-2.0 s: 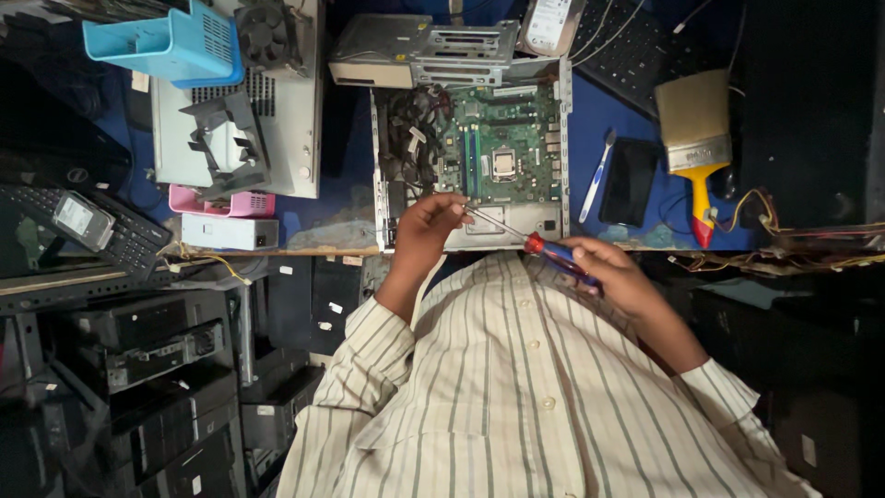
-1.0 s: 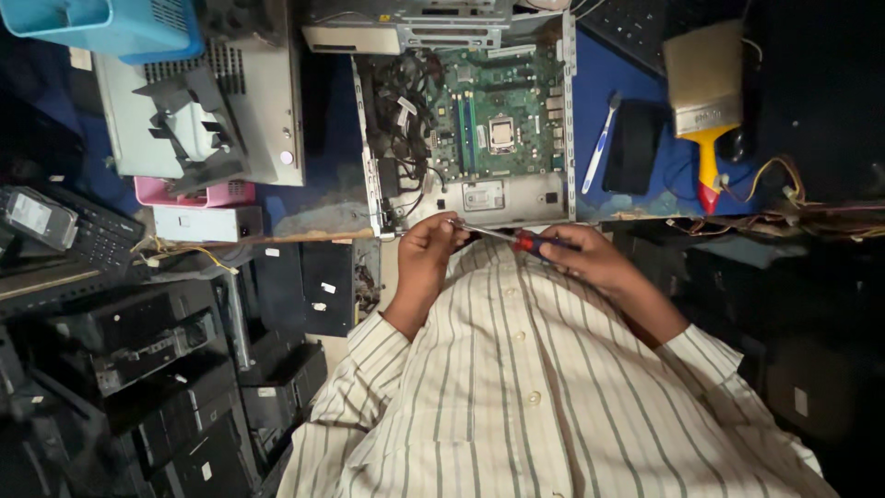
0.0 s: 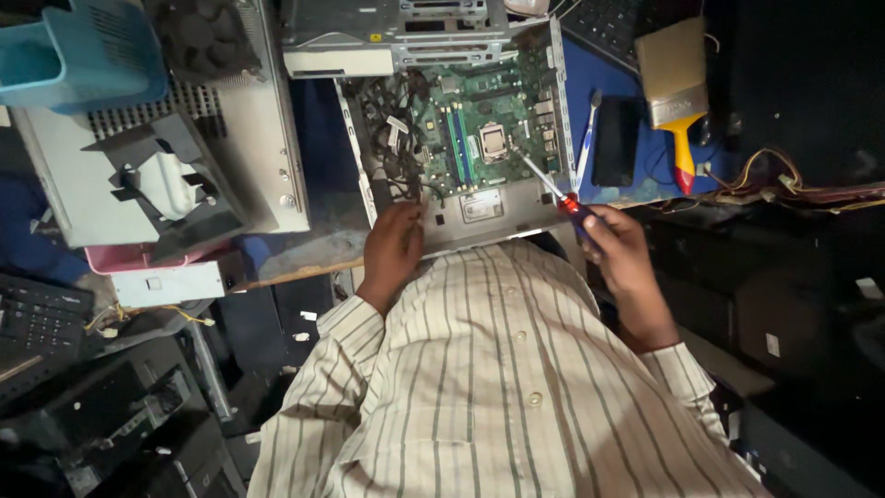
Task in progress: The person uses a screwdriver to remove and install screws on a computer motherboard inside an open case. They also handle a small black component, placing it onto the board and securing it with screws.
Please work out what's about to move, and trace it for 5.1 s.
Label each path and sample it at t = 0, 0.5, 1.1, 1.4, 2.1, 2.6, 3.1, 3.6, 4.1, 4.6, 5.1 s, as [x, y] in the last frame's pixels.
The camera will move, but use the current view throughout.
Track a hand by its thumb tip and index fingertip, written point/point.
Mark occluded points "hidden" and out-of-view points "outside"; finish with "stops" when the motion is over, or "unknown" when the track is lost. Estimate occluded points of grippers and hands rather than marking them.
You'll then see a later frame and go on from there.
red and blue screwdriver: [570, 205] [597, 196] [578, 191] [588, 193] [590, 197] [590, 199] [592, 196] [594, 190] [599, 196] [585, 196] [578, 190]
left hand: [417, 230]/[420, 211] [429, 227]/[428, 208] [435, 228]/[432, 223] [436, 229]/[434, 224] [436, 230]/[435, 223] [436, 232]/[433, 226] [435, 234]/[434, 226] [435, 230]/[432, 221] stops
right hand: [589, 221]/[577, 216] [616, 210]/[603, 208] [600, 207]/[580, 210] [610, 210]/[590, 215] [610, 212]/[591, 214] [610, 214]/[592, 217] [614, 213]/[593, 211] [616, 207]/[596, 210] [619, 211]/[616, 210] [595, 215]/[613, 199] [582, 205]/[601, 189]

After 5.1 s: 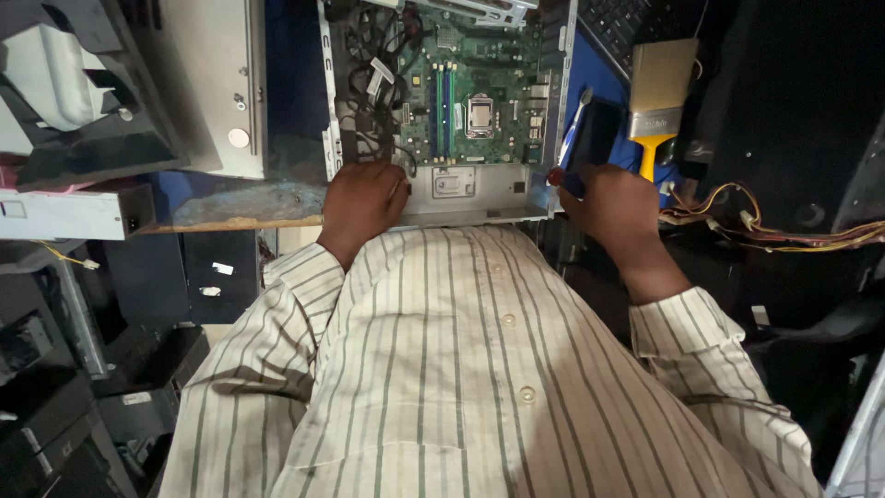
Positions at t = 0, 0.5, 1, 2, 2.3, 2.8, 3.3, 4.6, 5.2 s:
red and blue screwdriver: [557, 177] [554, 174] [556, 172] [544, 170] [537, 166] [523, 165] stops
left hand: [404, 187]/[399, 182] [403, 185]/[399, 179] [406, 182]/[403, 175] [407, 178]/[408, 170] [507, 192]/[514, 156] [533, 190]/[538, 150] [526, 185]/[530, 126] [528, 180]/[525, 121] [527, 184]/[532, 131]
right hand: [559, 193]/[579, 180] [558, 193]/[583, 180] [558, 187]/[583, 183] [557, 157]/[585, 180] [565, 135]/[582, 172] [536, 178]/[530, 148] [519, 182]/[521, 157] [528, 173]/[525, 147] [525, 175]/[529, 150]

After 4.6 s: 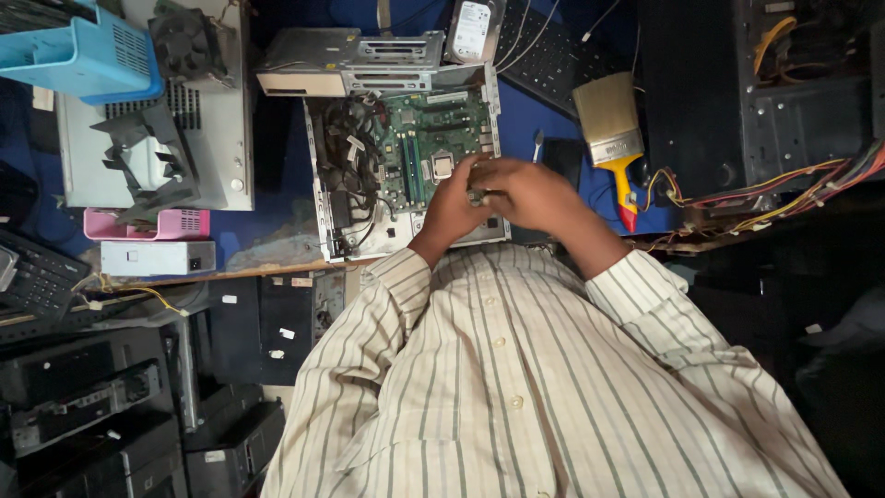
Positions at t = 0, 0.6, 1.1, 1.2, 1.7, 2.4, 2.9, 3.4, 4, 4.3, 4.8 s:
red and blue screwdriver: [477, 195] [483, 191] [483, 188] [482, 187] [483, 188] [485, 187] [476, 190] [480, 194] [473, 215] [458, 235] [382, 267]
left hand: [498, 205]/[481, 156] [498, 209]/[488, 163] [500, 206]/[489, 160] [498, 205]/[487, 166] [491, 202]/[490, 166] [492, 203]/[488, 180] [493, 209]/[491, 169] [494, 205]/[493, 178] [486, 222]/[488, 195] [457, 241]/[462, 221] [398, 264]/[390, 238]
right hand: [482, 198]/[474, 178] [483, 200]/[481, 179] [481, 201]/[478, 177] [476, 200]/[478, 176] [478, 204]/[479, 182] [469, 198]/[495, 187] [489, 206]/[470, 192] [491, 209]/[473, 197] [487, 223]/[471, 204] [468, 274]/[456, 257] [429, 323]/[412, 302]

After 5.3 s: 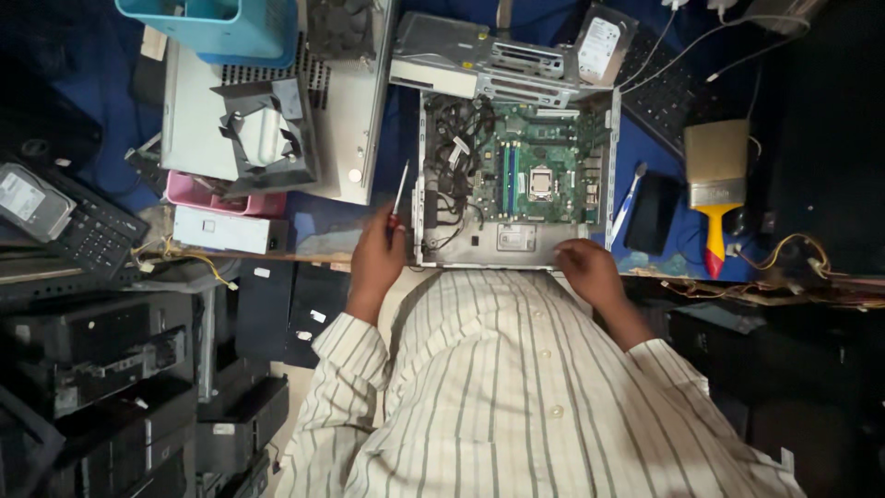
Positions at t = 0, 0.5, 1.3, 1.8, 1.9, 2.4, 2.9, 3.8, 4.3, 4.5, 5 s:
silver coin cell battery: [355, 176] [355, 176] hidden hidden hidden [526, 220] [527, 194] [548, 154] [545, 157] [547, 160] [548, 163]
left hand: [399, 230]/[391, 206] [399, 229]/[393, 214] [395, 202]/[379, 175] [371, 190]/[365, 186] [368, 193]/[367, 189] [506, 237]/[518, 231] [478, 222]/[485, 206] [470, 230]/[465, 210] stops
right hand: [558, 259]/[556, 250] [568, 256]/[567, 253] [572, 258]/[570, 256] [573, 252]/[573, 247] [569, 251]/[568, 244] [525, 221]/[511, 223] [529, 202]/[525, 198] [549, 158]/[560, 165] [544, 158]/[559, 153] [544, 166]/[563, 150] [547, 168]/[560, 168]

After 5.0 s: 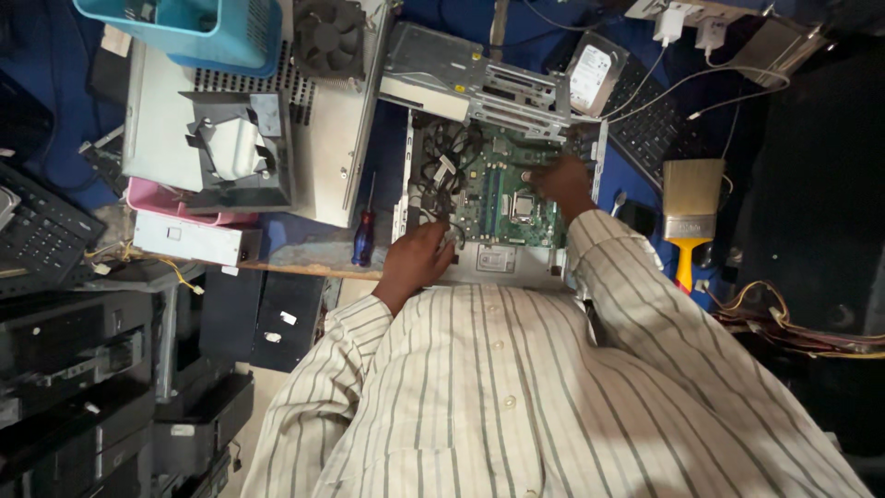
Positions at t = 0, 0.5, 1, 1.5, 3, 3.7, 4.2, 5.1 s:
silver coin cell battery: [527, 176] [514, 155] stops
black CPU cooler fan: [329, 39] [329, 39] [329, 39] [329, 39] [308, 32] [438, 184] [461, 209] [483, 204]
left hand: [452, 244]/[445, 228] [453, 243]/[446, 225] [449, 238]/[445, 220] [327, 200]/[317, 190] [344, 53]/[273, 9] [443, 188]/[396, 155] [470, 214]/[427, 188] [492, 209]/[451, 188]
right hand: [526, 180]/[539, 180] [519, 205]/[526, 196] [538, 254]/[538, 244] [536, 255]/[537, 246] [526, 266]/[526, 260] [517, 257]/[518, 256] [551, 248]/[555, 247] [565, 260]/[566, 256]

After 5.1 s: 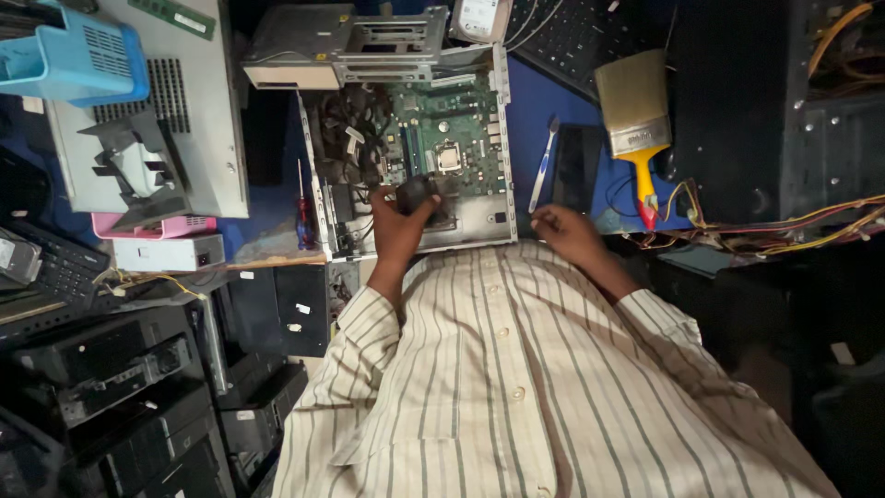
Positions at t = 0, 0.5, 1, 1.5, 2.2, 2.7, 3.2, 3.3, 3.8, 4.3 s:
black CPU cooler fan: [422, 198] [454, 159] [467, 138] [472, 141] [468, 136] [468, 141] [462, 145] [464, 144] [467, 166] [467, 166]
left hand: [435, 198]/[394, 187] [474, 165]/[424, 144] [492, 144]/[437, 119] [494, 146]/[440, 118] [495, 143]/[442, 115] [503, 146]/[443, 121] [498, 146]/[448, 127] [493, 141]/[446, 120] [490, 120]/[485, 110] [463, 114]/[469, 109]
right hand: [534, 225]/[536, 220] [565, 222]/[565, 221] [576, 218]/[577, 217] [578, 215]/[579, 215] [575, 217]/[574, 214] [574, 215]/[571, 212] [572, 218]/[571, 213] [572, 220]/[571, 215] stops

